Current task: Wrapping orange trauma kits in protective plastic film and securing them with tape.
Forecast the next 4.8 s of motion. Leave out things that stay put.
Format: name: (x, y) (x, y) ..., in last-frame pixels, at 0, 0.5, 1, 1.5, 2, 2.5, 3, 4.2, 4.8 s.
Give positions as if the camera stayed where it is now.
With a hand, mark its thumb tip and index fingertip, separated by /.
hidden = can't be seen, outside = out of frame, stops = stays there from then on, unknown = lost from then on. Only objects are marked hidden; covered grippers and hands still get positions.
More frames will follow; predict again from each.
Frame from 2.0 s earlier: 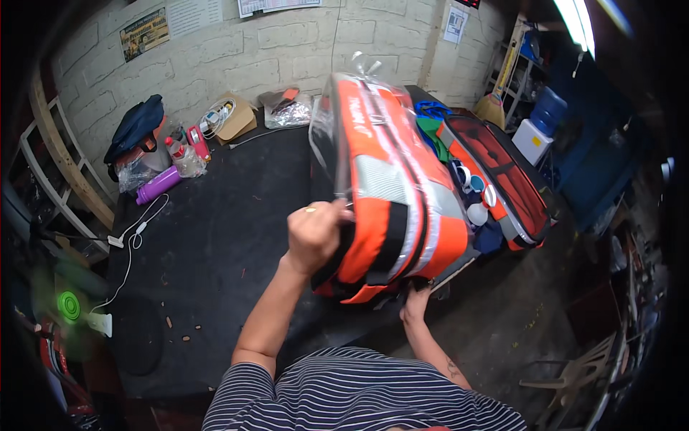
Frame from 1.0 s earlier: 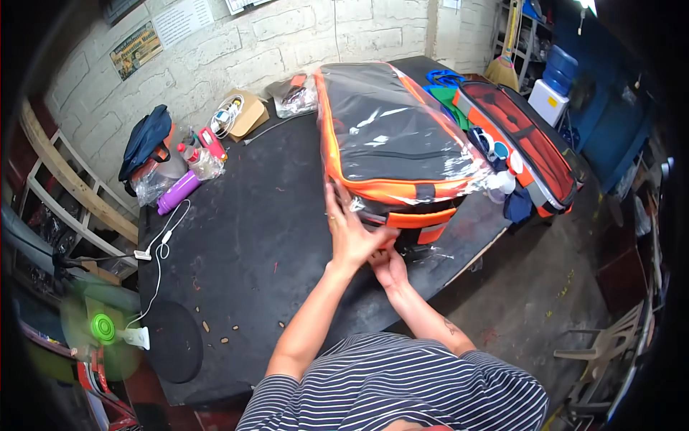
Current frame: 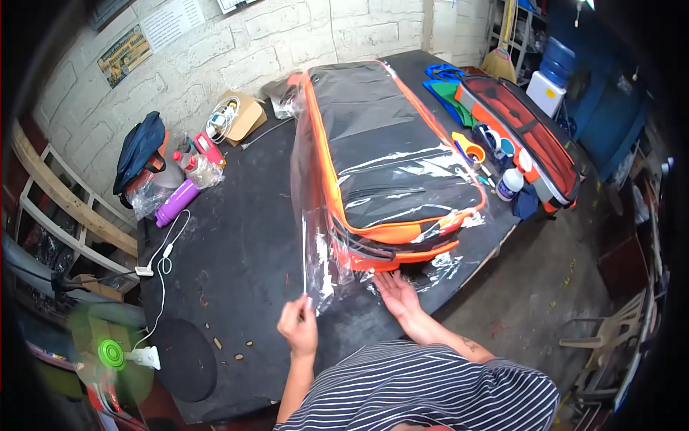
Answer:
orange and black trauma kit in clear plastic: (385, 167) (380, 171) (355, 183) (369, 181) (389, 168) stops
left hand: (307, 302)/(305, 296) (316, 331)/(312, 327) (331, 333)/(327, 332) (338, 338)/(334, 338) (467, 272)/(454, 236) (441, 272)/(444, 253) (438, 259)/(445, 250) (454, 266)/(458, 250) (486, 151)/(501, 135)
right hand: (396, 269)/(390, 263) (429, 252)/(414, 248) (403, 272)/(397, 265) (422, 261)/(415, 262) (441, 279)/(439, 266) (438, 266)/(436, 252) (450, 275)/(448, 272) (454, 265)/(451, 259) (452, 163)/(461, 161)

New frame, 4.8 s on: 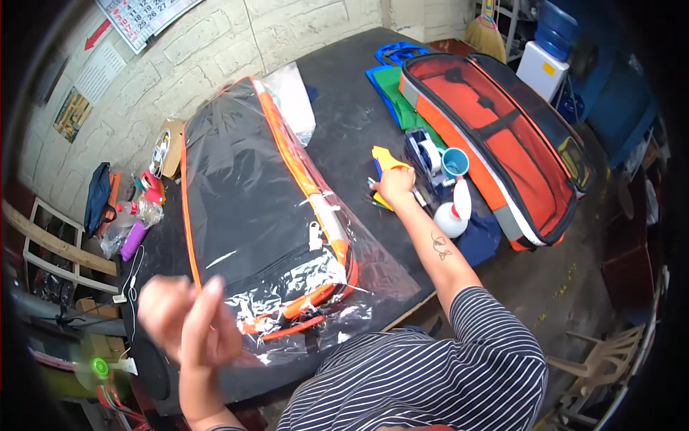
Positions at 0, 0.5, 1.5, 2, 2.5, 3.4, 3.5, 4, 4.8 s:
orange and black trauma kit in clear plastic: (258, 210) (258, 210) (258, 210) (258, 210) (258, 210) (258, 210) (258, 210) (272, 225) (269, 215)
orange and blue tape dispenser: (390, 167) (395, 188) (348, 326) (335, 379) (334, 368) (350, 360) (352, 359) (349, 359) (370, 370)
left hand: (212, 300)/(213, 288) (335, 134)/(354, 129) (228, 193)/(235, 197) (278, 269)/(267, 270) (257, 283)/(263, 266) (337, 342)/(335, 337) (334, 343)/(338, 336) (331, 333)/(331, 321) (315, 307)/(326, 305)
right hand: (373, 186)/(389, 180) (391, 219)/(397, 199) (349, 375)/(359, 364) (340, 406)/(344, 398) (340, 392)/(343, 383) (360, 383)/(358, 373) (363, 384)/(359, 369) (363, 382)/(358, 368) (376, 392)/(380, 386)

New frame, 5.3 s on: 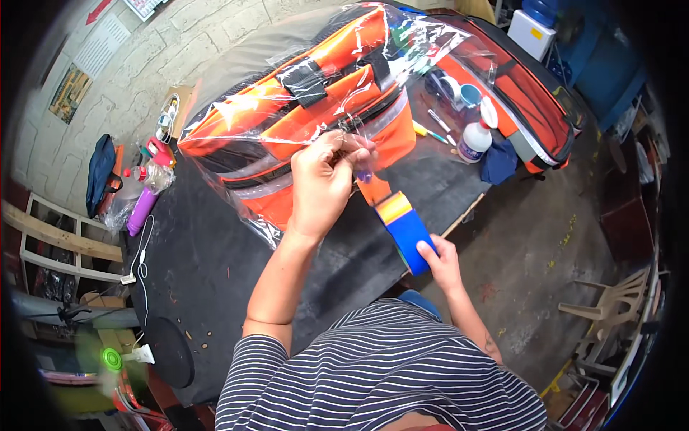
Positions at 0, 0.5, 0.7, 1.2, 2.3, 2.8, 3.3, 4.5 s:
orange and black trauma kit in clear plastic: (296, 113) (308, 111) (301, 103) (288, 92) (292, 89) (287, 83) (288, 79) (302, 98)
orange and blue tape dispenser: (406, 232) (403, 208) (414, 224) (430, 252) (429, 171) stops
left hand: (360, 152)/(365, 154) (374, 158)/(383, 155) (360, 139)/(365, 139) (345, 112)/(348, 115) (350, 115)/(355, 116) (344, 107)/(351, 107) (344, 101)/(350, 98) (361, 135)/(366, 133)
right hand: (419, 244)/(417, 249) (412, 211)/(423, 217) (426, 234)/(428, 240) (440, 271)/(442, 267) (407, 183)/(420, 162) (431, 233)/(426, 217) (389, 209)/(391, 201) (359, 152)/(362, 140)

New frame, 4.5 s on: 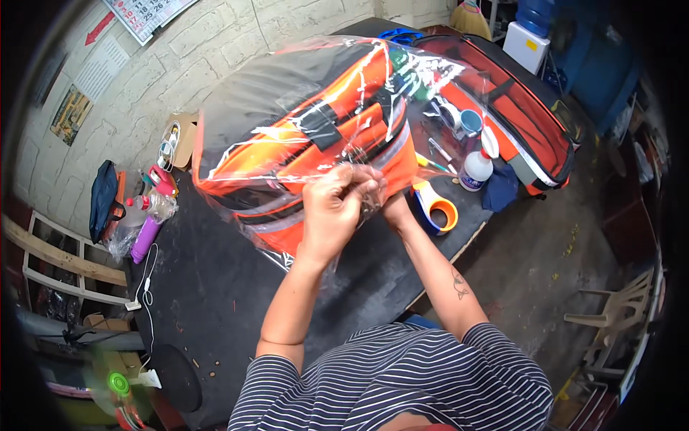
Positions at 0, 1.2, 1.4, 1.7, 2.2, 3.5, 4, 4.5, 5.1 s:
orange and black trauma kit in clear plastic: (307, 140) (310, 166) (315, 176) (312, 177) (312, 177) (274, 187) (280, 177) stops
orange and blue tape dispenser: (435, 209) (435, 209) (435, 209) (435, 209) (435, 209) (435, 209) (435, 201) (437, 281) (343, 344)
left hand: (367, 184)/(372, 183) (350, 279)/(314, 269) (351, 282)/(315, 279) (332, 278)/(307, 272) (308, 316)/(270, 312) (332, 277)/(322, 272) (406, 298)/(399, 298) (385, 298)/(397, 272) (277, 332)/(280, 331)
right hand: (364, 189)/(366, 176) (407, 222)/(363, 223) (407, 245)/(380, 254) (409, 278)/(409, 275) (429, 242)/(429, 236) (358, 267)/(349, 244) (424, 228)/(437, 218) (459, 303)/(467, 288) (375, 363)/(384, 350)

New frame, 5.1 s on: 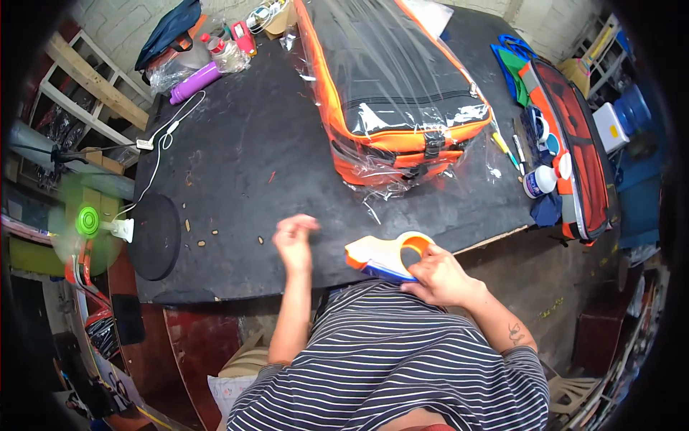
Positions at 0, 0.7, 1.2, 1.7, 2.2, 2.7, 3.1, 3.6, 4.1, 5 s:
orange and black trauma kit in clear plastic: (390, 86) (390, 86) (390, 86) (390, 86) (390, 86) (390, 86) (390, 86) (408, 76) (399, 83) (410, 80)
orange and blue tape dispenser: (390, 256) (450, 216) (456, 215) (463, 208) (470, 204) (512, 182) (506, 168) (524, 179) (527, 199) (539, 172)
left hand: (312, 220)/(316, 221) (320, 138)/(304, 126) (483, 185)/(480, 177) (469, 180)/(488, 175) (450, 177)/(442, 172) (448, 170)/(443, 167) (450, 177)/(453, 164) (456, 163)/(463, 154) (471, 217)/(476, 197) (483, 150)/(481, 137)
right hand: (408, 292)/(423, 281) (453, 250)/(465, 244) (452, 249)/(460, 242) (454, 244)/(462, 237) (459, 242)/(467, 236) (510, 212)/(518, 206) (491, 191)/(498, 189) (492, 183)/(494, 185) (505, 207)/(514, 210) (462, 172)/(480, 169)

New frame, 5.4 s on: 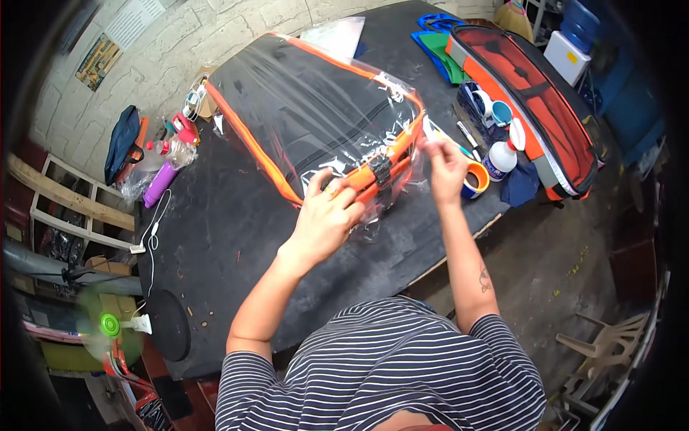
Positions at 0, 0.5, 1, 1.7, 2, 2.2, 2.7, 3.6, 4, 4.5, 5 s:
orange and black trauma kit in clear plastic: (318, 124) (307, 131) (312, 141) (312, 141) (312, 141) (312, 141) (309, 143) (308, 143) (306, 145) (297, 145) (264, 163)
orange and blue tape dispenser: (472, 177) (472, 177) (472, 177) (472, 177) (472, 177) (460, 170) (464, 170) (417, 252) (385, 267) (362, 272) (318, 321)
left hand: (353, 216)/(356, 208) (358, 214)/(355, 189) (338, 259)/(325, 253) (403, 251)/(407, 242) (390, 296)/(392, 289) (320, 261)/(304, 259) (329, 254)/(332, 245) (323, 256)/(330, 237) (348, 252)/(344, 248) (332, 233)/(327, 238) (347, 242)/(377, 239)
right hand: (425, 145)/(422, 145) (396, 209)/(391, 192) (402, 216)/(410, 204) (396, 217)/(393, 207) (468, 187)/(472, 182) (453, 185)/(470, 178) (469, 178)/(481, 175) (485, 249)/(477, 239) (473, 261)/(467, 245) (461, 262)/(456, 244) (437, 313)/(427, 289)

